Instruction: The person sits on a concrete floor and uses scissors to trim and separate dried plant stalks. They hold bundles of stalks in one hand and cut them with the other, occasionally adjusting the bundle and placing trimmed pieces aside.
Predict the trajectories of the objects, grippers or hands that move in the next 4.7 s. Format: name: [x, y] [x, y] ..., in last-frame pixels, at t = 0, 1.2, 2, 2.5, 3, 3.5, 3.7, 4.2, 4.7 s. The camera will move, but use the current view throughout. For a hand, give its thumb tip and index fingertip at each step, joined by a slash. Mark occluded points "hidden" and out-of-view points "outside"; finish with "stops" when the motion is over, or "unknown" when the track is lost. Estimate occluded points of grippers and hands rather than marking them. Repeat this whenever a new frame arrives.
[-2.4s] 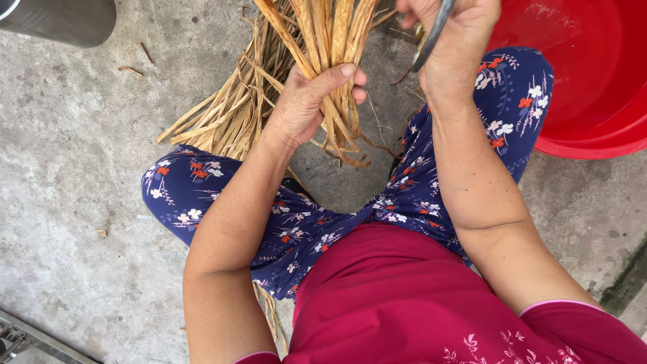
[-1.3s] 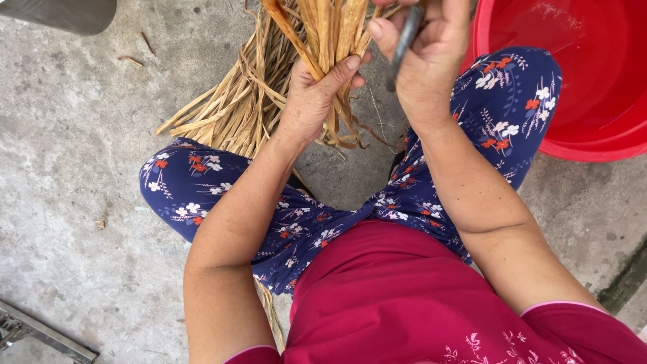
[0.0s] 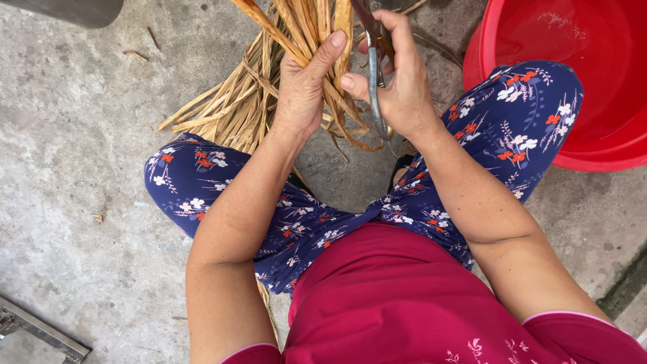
metal scissors: [373, 45] [427, 23] [409, 35] [435, 30] [432, 27] [435, 33] [448, 34] [399, 31] [364, 37]
bundle of dried stalks with curled tips: [314, 49] [349, 55] [304, 48] [308, 47] [340, 58] [354, 64] [329, 57] [313, 51] [307, 48]
left hand: [336, 40]/[338, 23] [371, 65]/[373, 53] [321, 34]/[333, 40] [330, 40]/[336, 47] [366, 66]/[366, 53] [384, 78]/[360, 39] [361, 55]/[358, 50] [342, 41]/[347, 32] [332, 35]/[338, 24]
right hand: [337, 85]/[373, 21] [380, 22]/outside [377, 70]/[398, 14] [392, 34]/[407, 18] [400, 10]/outside [390, 17]/[402, 13] [398, 20]/[402, 11] [357, 47]/[372, 12] [332, 70]/[353, 31]

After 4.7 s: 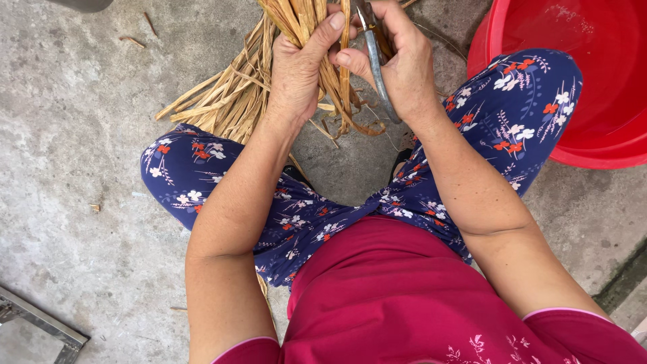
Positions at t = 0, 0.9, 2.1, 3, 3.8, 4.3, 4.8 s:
metal scissors: [368, 25] [395, 31] [406, 32] [402, 35] [429, 31] [375, 64] outside
bundle of dried stalks with curled tips: [309, 36] [327, 49] [342, 55] [353, 35] [304, 17] [244, 31] [180, 10]
left hand: [336, 23]/[342, 12] [360, 63]/[352, 35] [375, 67]/[375, 45] [368, 51]/[355, 21] outside outside outside
right hand: [334, 60]/[357, 19] [381, 66]/[398, 8] [366, 34]/[382, 10] [356, 36]/[375, 18] [362, 63]/[397, 7] [358, 118]/[351, 75] [459, 5]/outside

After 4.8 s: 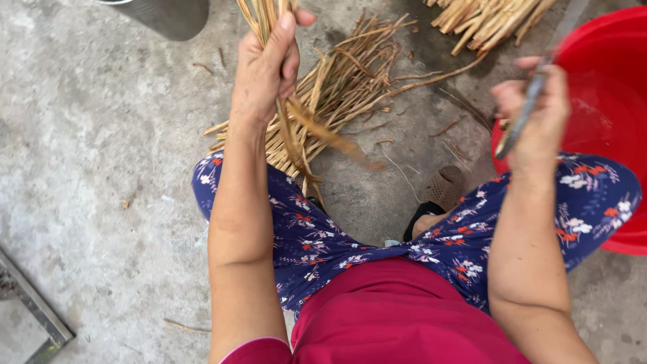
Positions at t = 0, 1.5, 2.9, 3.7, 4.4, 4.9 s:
metal scissors: [538, 81] [434, 112] [490, 89] [484, 109] [472, 106] [465, 105]
bundle of dried stalks with curled tips: [273, 56] [314, 88] [306, 104] [318, 113] [322, 122] [311, 114]
left hand: [282, 20]/[306, 28] [339, 94]/[342, 92] [298, 145]/[302, 138] [309, 152]/[307, 152] [310, 158]/[315, 151] [301, 151]/[302, 150]
right hand: [498, 89]/[522, 69] [415, 139]/[421, 113] [471, 108]/[460, 90] [478, 144]/[456, 114] [453, 130]/[446, 108] [442, 128]/[445, 111]

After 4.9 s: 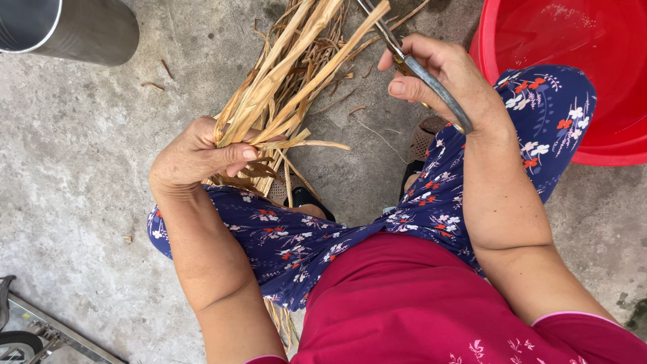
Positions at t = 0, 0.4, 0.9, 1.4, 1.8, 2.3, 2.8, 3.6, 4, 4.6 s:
metal scissors: [402, 58] [405, 58] [403, 60] [425, 57] [418, 65] [414, 66] [360, 111] [388, 49] [410, 43] [298, 99]
bundle of dried stalks with curled tips: [251, 111] [250, 112] [261, 118] [236, 114] [255, 126] [259, 125] [179, 129] [199, 127] [189, 123] [210, 125]
left hand: [253, 152]/[255, 150] [252, 156]/[255, 153] [261, 159]/[261, 158] [240, 156]/[241, 157] [258, 164]/[269, 154] [262, 158]/[265, 156] [184, 149]/[206, 131] [207, 150]/[222, 135] [196, 148]/[210, 133] [212, 150]/[237, 137]
right hand: [384, 90]/[385, 68] [382, 90]/[386, 61] [378, 91]/[381, 61] [416, 104]/[409, 67] [403, 101]/[399, 67] [388, 95]/[393, 68] [370, 149]/[348, 125] [359, 80]/[366, 42] [385, 66]/[381, 48] [300, 115]/[285, 116]

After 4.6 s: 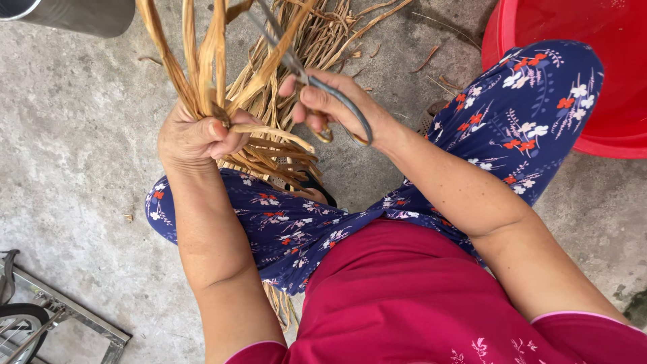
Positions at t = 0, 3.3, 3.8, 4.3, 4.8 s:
metal scissors: [302, 78] hidden hidden hidden outside
bundle of dried stalks with curled tips: [210, 103] hidden hidden [251, 277] [257, 272]

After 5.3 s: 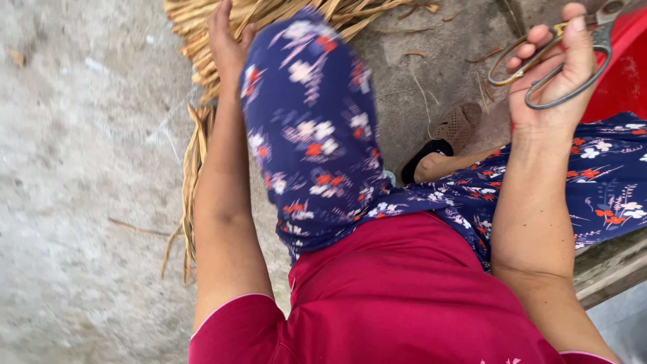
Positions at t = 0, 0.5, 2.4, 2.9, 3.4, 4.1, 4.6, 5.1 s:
metal scissors: [586, 35] [565, 46] [535, 12] [483, 4] [471, 11] [497, 13] [497, 15] outside
thick bundle of dried stalks: hidden hidden hidden outside outside outside [452, 26] [444, 26]
left hand: [252, 29]/outside [276, 27]/[254, 5] unknown
right hand: [579, 28]/[566, 20] [553, 36]/[546, 26] outside [444, 33]/outside [424, 41]/outside [456, 39]/outside [455, 60]/[453, 23] [562, 7]/[479, 18]

